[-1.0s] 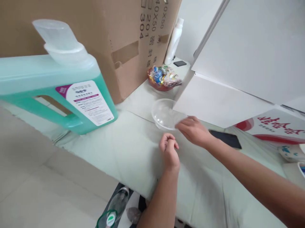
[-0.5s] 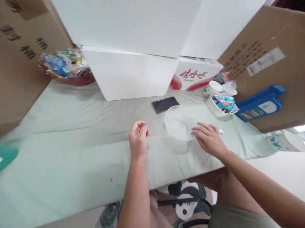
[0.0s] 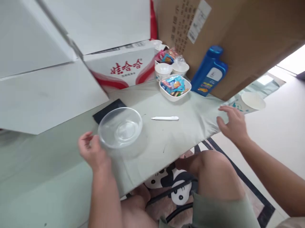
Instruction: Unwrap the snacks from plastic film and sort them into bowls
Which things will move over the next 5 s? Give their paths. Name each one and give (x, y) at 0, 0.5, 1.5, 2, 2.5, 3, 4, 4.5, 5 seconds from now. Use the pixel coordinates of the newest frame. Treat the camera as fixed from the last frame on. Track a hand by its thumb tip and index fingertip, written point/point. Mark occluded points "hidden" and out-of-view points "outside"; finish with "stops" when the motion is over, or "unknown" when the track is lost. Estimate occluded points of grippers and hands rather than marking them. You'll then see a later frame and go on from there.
clear plastic bowl: (120, 129) (118, 128) (128, 120) stops
white paper cup with teal print: (248, 103) (252, 104) (144, 102) stops
reddish scalloped snack dish: outside outside outside outside outside outside (19, 189) (16, 180) (16, 180)
bunch of red, brown and yellow snack bars: hidden hidden hidden hidden hidden hidden (24, 184) (36, 172) (125, 144)
sheet of clear plastic film: hidden hidden hidden hidden hidden hidden (27, 181) (39, 170) (125, 144)
film-wrapped pale and yellow snack bundle: hidden hidden hidden hidden outside outside (15, 143) stops
left hand: (98, 136)/(92, 134) (108, 131)/(99, 128) (77, 152)/(78, 145) (25, 184)/(29, 175) (15, 190)/(25, 177) (4, 200)/(16, 193) outside outside (113, 150)/(114, 140)
right hand: (217, 117)/(216, 110) (250, 114)/(242, 107) (86, 138)/(76, 138) outside (0, 147)/outside outside (58, 216)/(53, 220) (43, 185)/(37, 170) (134, 167)/(117, 162)

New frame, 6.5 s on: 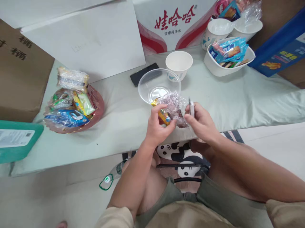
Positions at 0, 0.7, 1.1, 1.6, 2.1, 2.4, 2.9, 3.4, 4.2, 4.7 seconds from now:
bunch of red, brown and yellow snack bars: (170, 110) (157, 105) (137, 104) (173, 112) (186, 119) (183, 117) (183, 118) (184, 116) (171, 125) (168, 126)
sheet of clear plastic film: (173, 108) (158, 101) (135, 102) (174, 110) (184, 118) (180, 117) (178, 117) (182, 117) (173, 133) (170, 136)
white pen-shaped craft knife: (192, 109) (180, 118) (201, 105) (226, 97) stops
left hand: (177, 122)/(166, 107) (170, 115)/(154, 105) (139, 108)/(120, 102) (179, 114)/(160, 103) (167, 114)/(164, 116) (161, 119)/(160, 116) (155, 110)/(152, 112) (146, 117)/(143, 118) (155, 113)/(158, 119) (155, 111)/(154, 116)
right hand: (183, 114)/(186, 114) (180, 124)/(182, 134) (200, 109)/(198, 111) (194, 123)/(189, 112) (204, 115)/(199, 104) (203, 112)/(201, 100) (205, 111)/(200, 111) (216, 122)/(207, 120) (180, 132)/(169, 116) (175, 132)/(172, 127)

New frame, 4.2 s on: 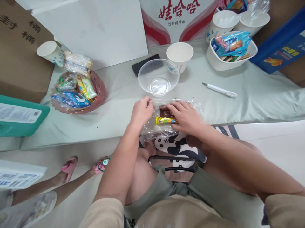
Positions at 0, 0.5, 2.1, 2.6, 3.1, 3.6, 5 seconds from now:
bunch of red, brown and yellow snack bars: (167, 115) (165, 116) (156, 59) (158, 82) stops
sheet of clear plastic film: (168, 122) (164, 125) (168, 119) (167, 119) (172, 117) (168, 114) (172, 109)
left hand: (152, 101)/(154, 107) (152, 98)/(150, 104) (154, 97)/(155, 105) (153, 97)/(153, 103) (153, 100)/(155, 103) (149, 97)/(150, 101) (147, 95)/(145, 95)
right hand: (174, 121)/(165, 105) (170, 121)/(166, 116) (152, 74)/(150, 48) (177, 119)/(178, 101) (195, 98)/(191, 100) (195, 91)/(196, 98) (204, 82)/(202, 95)

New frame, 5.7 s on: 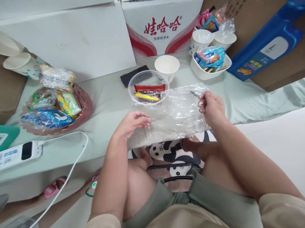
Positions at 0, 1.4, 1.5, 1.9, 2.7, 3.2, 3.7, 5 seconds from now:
sheet of clear plastic film: (172, 114) (166, 110) (167, 112) (164, 119) (186, 119) (178, 120) (174, 121) (201, 123)
left hand: (150, 118)/(148, 118) (140, 106)/(140, 108) (140, 106)/(140, 108) (137, 106)/(135, 108) (160, 119)/(159, 126) (159, 122)/(155, 124) (149, 115)/(148, 117) (188, 120)/(181, 123)
right hand: (206, 86)/(201, 98) (180, 130)/(177, 121) (180, 127)/(176, 124) (196, 128)/(192, 132) (216, 104)/(214, 104) (198, 106)/(196, 104) (198, 107)/(196, 101) (208, 118)/(207, 115)

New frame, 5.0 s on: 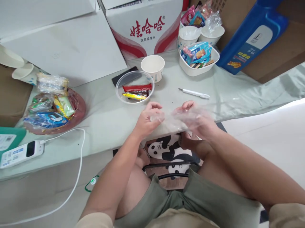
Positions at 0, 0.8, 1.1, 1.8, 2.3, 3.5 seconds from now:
sheet of clear plastic film: (179, 119) (171, 122) (171, 116) (174, 110) (171, 110) (174, 109)
left hand: (167, 117)/(163, 120) (164, 114)/(166, 109) (163, 112)/(165, 109) (168, 111)/(164, 98) (165, 111)/(164, 111) (157, 109)/(156, 112)
right hand: (183, 114)/(185, 111) (181, 110)/(178, 107) (180, 110)/(177, 109) (181, 105)/(182, 97) (176, 108)/(176, 108) (179, 112)/(184, 115)

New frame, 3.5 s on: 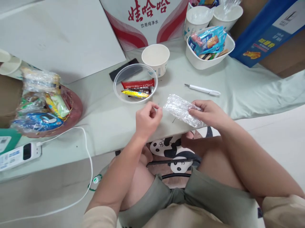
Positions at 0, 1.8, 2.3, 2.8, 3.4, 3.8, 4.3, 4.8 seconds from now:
sheet of clear plastic film: (182, 110) hidden hidden hidden (156, 59) stops
white pen-shaped craft knife: (203, 90) (203, 90) (203, 90) (203, 90) (202, 81) (181, 97) (213, 99) (217, 94)
film-wrapped pale and yellow snack bundle: (41, 82) (41, 82) (24, 72) (175, 112) (170, 97) (169, 96) (172, 95) (177, 105)
left hand: (161, 109)/(160, 112) (143, 117)/(134, 126) (136, 113)/(126, 124) (173, 127)/(169, 99) (171, 97)/(164, 87) (173, 95)/(163, 89) (175, 93)/(165, 94) (175, 104)/(175, 97)
right hand: (187, 113)/(191, 116) (64, 83)/(48, 66) (33, 88)/outside (172, 121)/(182, 96) (205, 87)/(200, 91) (185, 100)/(184, 110) (215, 102)/(209, 110) (202, 100)/(195, 90)

